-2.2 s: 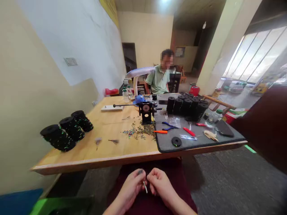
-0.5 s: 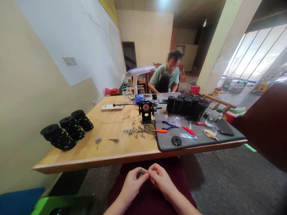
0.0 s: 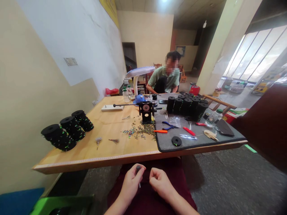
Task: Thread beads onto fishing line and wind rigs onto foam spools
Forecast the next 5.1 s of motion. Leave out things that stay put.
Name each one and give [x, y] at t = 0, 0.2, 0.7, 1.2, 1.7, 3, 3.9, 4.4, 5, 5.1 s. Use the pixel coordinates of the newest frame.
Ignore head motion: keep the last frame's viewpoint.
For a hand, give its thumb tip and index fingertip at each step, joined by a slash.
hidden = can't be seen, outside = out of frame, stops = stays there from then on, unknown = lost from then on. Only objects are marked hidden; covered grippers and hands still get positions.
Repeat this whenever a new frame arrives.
bundle of small gray beads on wires with a white stem: [139, 174] [131, 171] [135, 177] [138, 175] [145, 178] [144, 179] [142, 178] [143, 179] [141, 176] [140, 175]
left hand: [145, 167]/[145, 170] [138, 163]/[138, 165] [147, 169]/[145, 173] [148, 173]/[146, 178] [149, 172]/[145, 173] [149, 172]/[147, 177] [148, 171]/[146, 175] [151, 172]/[148, 178] [150, 174]/[149, 179] [150, 174]/[149, 177]
right hand: [151, 181]/[153, 182] [153, 177]/[154, 178] [149, 176]/[152, 179] [144, 176]/[148, 180] [150, 167]/[153, 173] [148, 169]/[152, 175] [146, 173]/[150, 179] [148, 169]/[151, 174] stops

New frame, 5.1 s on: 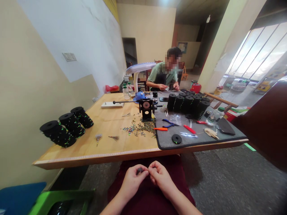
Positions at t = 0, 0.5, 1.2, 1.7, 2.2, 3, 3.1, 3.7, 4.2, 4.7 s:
bundle of small gray beads on wires with a white stem: [139, 172] [137, 170] [133, 174] [136, 168] [137, 165] [132, 143] stops
left hand: [149, 171]/[149, 173] [146, 166]/[145, 166] [142, 166]/[142, 167] [145, 164]/[144, 169] [146, 165]/[145, 170] [156, 136]/[156, 135] [158, 134]/[157, 132] [150, 157]/[150, 157] [146, 163]/[146, 162] [148, 163]/[148, 162]
right hand: [148, 167]/[151, 170] [148, 176]/[150, 179] [151, 171]/[152, 174] [151, 165]/[147, 166] [144, 168]/[148, 172] [160, 161]/[161, 166] [160, 161]/[162, 166] [155, 164]/[156, 170] [151, 169]/[152, 175] [151, 170]/[153, 175]

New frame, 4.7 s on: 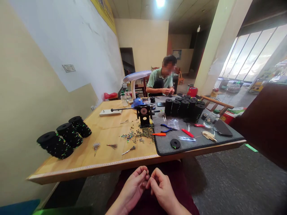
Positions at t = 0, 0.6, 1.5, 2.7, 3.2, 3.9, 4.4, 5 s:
left hand: [147, 171]/[146, 170] [146, 172]/[146, 171] [147, 172]/[146, 171] [149, 174]/[146, 169] [149, 176]/[149, 175] [146, 169]/[142, 173] [149, 189]/[147, 189] [145, 195]/[140, 199]
right hand: [150, 178]/[152, 183] [150, 178]/[152, 184] [150, 178]/[152, 184] [148, 173]/[150, 179] [149, 173]/[151, 179] [150, 177]/[151, 183] [150, 187]/[151, 191] [155, 181]/[155, 185]

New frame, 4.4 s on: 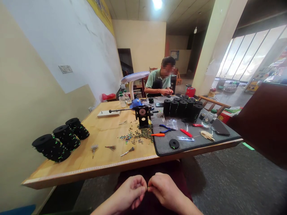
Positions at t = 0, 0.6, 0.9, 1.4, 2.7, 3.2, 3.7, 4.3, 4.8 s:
bundle of small gray beads on wires with a white stem: [128, 151] [128, 151] [128, 151] [128, 151] [130, 151] [144, 183] [144, 185] [143, 186] [141, 184]
left hand: [148, 190]/[146, 190] [144, 196]/[140, 201] [140, 191]/[135, 198] [146, 172]/[145, 175] [129, 152]/[132, 148] [147, 179]/[145, 182] [150, 182]/[143, 186] [148, 178]/[146, 182] [146, 175]/[143, 179]
right hand: [149, 188]/[150, 192] [154, 182]/[154, 186] [156, 178]/[157, 184] [155, 183]/[155, 185] [151, 171]/[154, 176] [148, 172]/[151, 177] [145, 175]/[150, 179] [146, 174]/[150, 178] [146, 178]/[149, 185]

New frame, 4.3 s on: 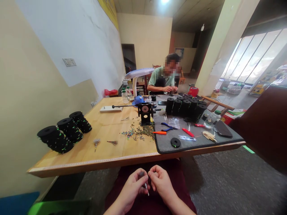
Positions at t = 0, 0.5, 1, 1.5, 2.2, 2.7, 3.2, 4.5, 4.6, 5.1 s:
bundle of small gray beads on wires with a white stem: [144, 182] [142, 179] [139, 174] [142, 177] [143, 177] [141, 178] [138, 171] [137, 174] [138, 177] [146, 180]
left hand: [149, 175]/[147, 178] [147, 172]/[144, 175] [146, 172]/[145, 176] [146, 175]/[147, 177] [149, 178]/[149, 180] [150, 177]/[149, 181] [144, 167]/[144, 168] [147, 173]/[145, 178] [146, 173]/[146, 174] [149, 175]/[144, 176]
right hand: [148, 170]/[151, 175] [147, 174]/[150, 181] [147, 175]/[150, 181] [148, 172]/[150, 178] [152, 168]/[153, 173] [150, 170]/[152, 174] [152, 181]/[153, 182] [145, 176]/[146, 179] [146, 177]/[148, 180] [149, 169]/[152, 175]

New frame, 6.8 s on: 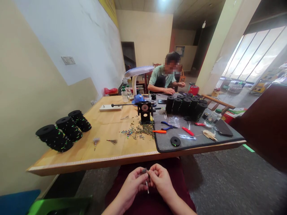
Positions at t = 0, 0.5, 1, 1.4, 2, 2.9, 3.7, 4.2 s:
bundle of small gray beads on wires with a white stem: [146, 180] [143, 177] [142, 179] [142, 180] [143, 179] [138, 173] [133, 174] [136, 164]
left hand: [150, 174]/[148, 175] [146, 170]/[144, 174] [146, 171]/[143, 174] [147, 172]/[144, 176] [149, 175]/[146, 178] [145, 168]/[144, 168] [145, 167]/[143, 173] [143, 163]/[142, 167]
right hand: [147, 168]/[151, 174] [146, 172]/[149, 178] [143, 175]/[148, 180] [146, 172]/[149, 177] [150, 167]/[152, 173] [148, 180]/[150, 181] [148, 171]/[149, 176] [146, 169]/[150, 174]

